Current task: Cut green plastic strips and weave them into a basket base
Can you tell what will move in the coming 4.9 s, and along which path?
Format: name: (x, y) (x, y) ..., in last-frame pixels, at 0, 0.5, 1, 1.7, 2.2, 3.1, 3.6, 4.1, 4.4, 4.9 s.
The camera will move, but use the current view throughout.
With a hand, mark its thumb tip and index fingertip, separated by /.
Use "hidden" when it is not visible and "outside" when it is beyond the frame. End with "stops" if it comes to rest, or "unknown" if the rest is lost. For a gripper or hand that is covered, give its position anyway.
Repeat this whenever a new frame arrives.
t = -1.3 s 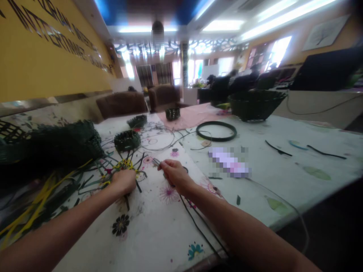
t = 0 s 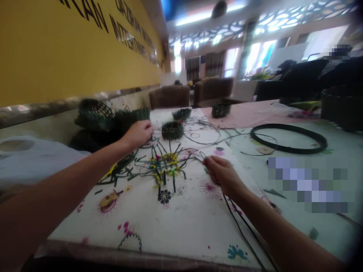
green and yellow woven basket base: (165, 164) (165, 164) (165, 164) (165, 164) (165, 164) (167, 167) (166, 169) (167, 171) (166, 168) (175, 158)
long green plastic strip: (234, 215) (235, 219) (235, 212) (237, 221) (230, 215) (228, 222) (231, 227) (234, 228) (238, 231) (241, 230)
left hand: (152, 131)/(151, 136) (178, 131)/(176, 129) (215, 127)/(211, 126) (146, 162)/(144, 160) (156, 179)/(158, 175) (156, 177)/(157, 176) (158, 177)/(156, 178) (156, 180)/(160, 178) (155, 177)/(157, 175) (164, 158)/(162, 155)
right hand: (205, 157)/(205, 164) (200, 162)/(199, 169) (200, 164)/(200, 168) (197, 165)/(197, 173) (198, 165)/(197, 172) (188, 176)/(190, 185) (187, 177)/(189, 187) (188, 177)/(190, 186) (189, 175)/(190, 184) (196, 170)/(194, 179)

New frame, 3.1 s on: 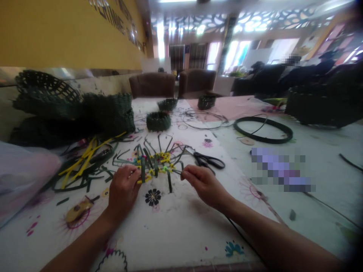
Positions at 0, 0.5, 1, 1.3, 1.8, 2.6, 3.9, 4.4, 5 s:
green and yellow woven basket base: (155, 163) (154, 165) (155, 167) (154, 164) (165, 152) (169, 157) (164, 160) (164, 157) (160, 158)
long green plastic strip: (231, 223) (236, 230) (240, 231) (244, 233) (250, 233) (229, 204) (181, 179) (187, 167) (178, 173)
left hand: (142, 176)/(143, 174) (145, 176)/(142, 178) (143, 179)/(147, 176) (141, 177)/(144, 174) (153, 153)/(150, 149) (160, 165)/(158, 160) (152, 163)/(149, 162) (148, 161)/(144, 159) (142, 158)/(138, 156)
right hand: (183, 173)/(184, 183) (182, 175)/(184, 185) (183, 175)/(185, 185) (185, 173)/(185, 182) (194, 167)/(192, 177) (183, 188)/(166, 168) (182, 177)/(170, 162) (196, 168)/(188, 148) (184, 175)/(174, 165)

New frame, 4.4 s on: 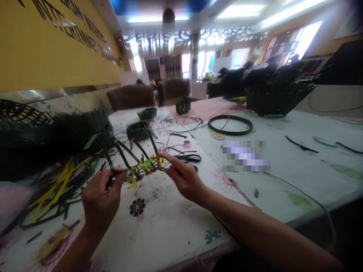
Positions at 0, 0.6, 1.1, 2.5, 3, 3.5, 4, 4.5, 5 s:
green and yellow woven basket base: (142, 166) (139, 167) (140, 170) (151, 171) (145, 173) (149, 172) stops
long green plastic strip: (162, 171) (155, 179) (155, 179) (170, 165) (162, 177) (224, 213) (225, 211) (160, 189) (216, 219)
left hand: (124, 173)/(121, 172) (118, 170)/(115, 170) (120, 173)/(117, 171) (145, 182)/(149, 178) (141, 179)/(142, 178) (145, 184)/(151, 182) (144, 184)/(151, 179) (148, 186)/(151, 182) (148, 187)/(150, 181)
right hand: (167, 170)/(159, 154) (160, 178)/(151, 172) (162, 177)/(150, 168) (176, 165)/(170, 166) (165, 180)/(169, 187) (168, 168)/(181, 177) (170, 179)/(177, 191) (162, 192)/(168, 201) (160, 185)/(164, 198)

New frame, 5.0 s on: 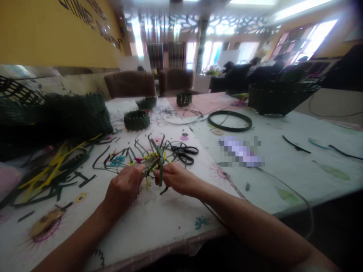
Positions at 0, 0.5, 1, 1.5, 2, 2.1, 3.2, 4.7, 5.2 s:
green and yellow woven basket base: (143, 162) (145, 162) (145, 160) (145, 159) (144, 160) (142, 161) (125, 163) (136, 161) (133, 164)
long green plastic strip: (207, 208) (156, 174) (156, 172) (157, 174) (152, 171) (150, 171) (175, 185) (138, 162) (136, 164)
left hand: (143, 174)/(145, 168) (149, 177)/(150, 169) (148, 176)/(153, 171) (149, 178)/(154, 171) (143, 171)/(144, 171) (141, 171)/(143, 171) (114, 163)/(116, 166) (129, 163)/(132, 162) (128, 165)/(131, 166)
right hand: (155, 173)/(158, 186) (156, 173)/(165, 183) (154, 173)/(162, 181) (156, 172)/(163, 178) (154, 177)/(159, 176) (153, 178)/(158, 179) (136, 174)/(127, 165) (140, 167)/(142, 166) (139, 168)/(141, 172)

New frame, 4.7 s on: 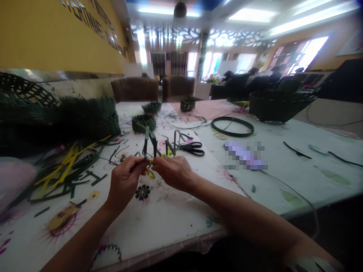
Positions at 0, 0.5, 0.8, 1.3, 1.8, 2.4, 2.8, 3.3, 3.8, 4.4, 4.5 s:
green and yellow woven basket base: (150, 160) (149, 163) (150, 164) (149, 165) (149, 165) (151, 164) (148, 159) (147, 163) (144, 163) (144, 168) (144, 168)
long green plastic strip: (152, 161) (151, 163) (153, 166) (151, 167) (192, 181) (151, 174) (190, 167) (191, 166) (190, 173) (189, 184) (189, 184)
left hand: (145, 162)/(147, 162) (145, 164)/(147, 165) (148, 166)/(148, 168) (146, 165)/(144, 169) (145, 163)/(143, 169) (143, 163)/(140, 171) (139, 161)/(137, 168) (141, 164)/(139, 172) stops
right hand: (154, 166)/(155, 166) (156, 166)/(156, 171) (161, 162)/(161, 169) (157, 166)/(159, 172) (154, 172)/(154, 178) (150, 177)/(156, 182) (163, 174)/(162, 165) (163, 165)/(154, 158) (148, 169)/(151, 168) (153, 178)/(143, 172) (150, 181)/(142, 170)

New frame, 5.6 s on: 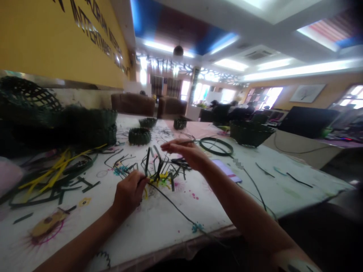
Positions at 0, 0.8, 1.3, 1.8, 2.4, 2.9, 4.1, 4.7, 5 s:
green and yellow woven basket base: (153, 176) (151, 176) (148, 176) (147, 175) (151, 176) (149, 177) (141, 171) stops
long green plastic strip: (207, 147) (195, 148) (193, 165) (178, 208) (178, 208) (196, 162) (197, 166) (196, 170) (196, 165)
left hand: (147, 178)/(144, 182) (145, 175)/(141, 181) (142, 173)/(138, 179) (143, 172)/(138, 179) (145, 175)/(141, 180) (146, 175)/(143, 181) (140, 169)/(134, 177) stops
right hand: (169, 146)/(166, 149) (169, 155)/(169, 161) (171, 165)/(170, 170) (167, 176)/(164, 158) (168, 176)/(169, 179) (160, 182)/(156, 182) (144, 182)/(140, 172) (147, 171)/(147, 176) (149, 171)/(145, 175)

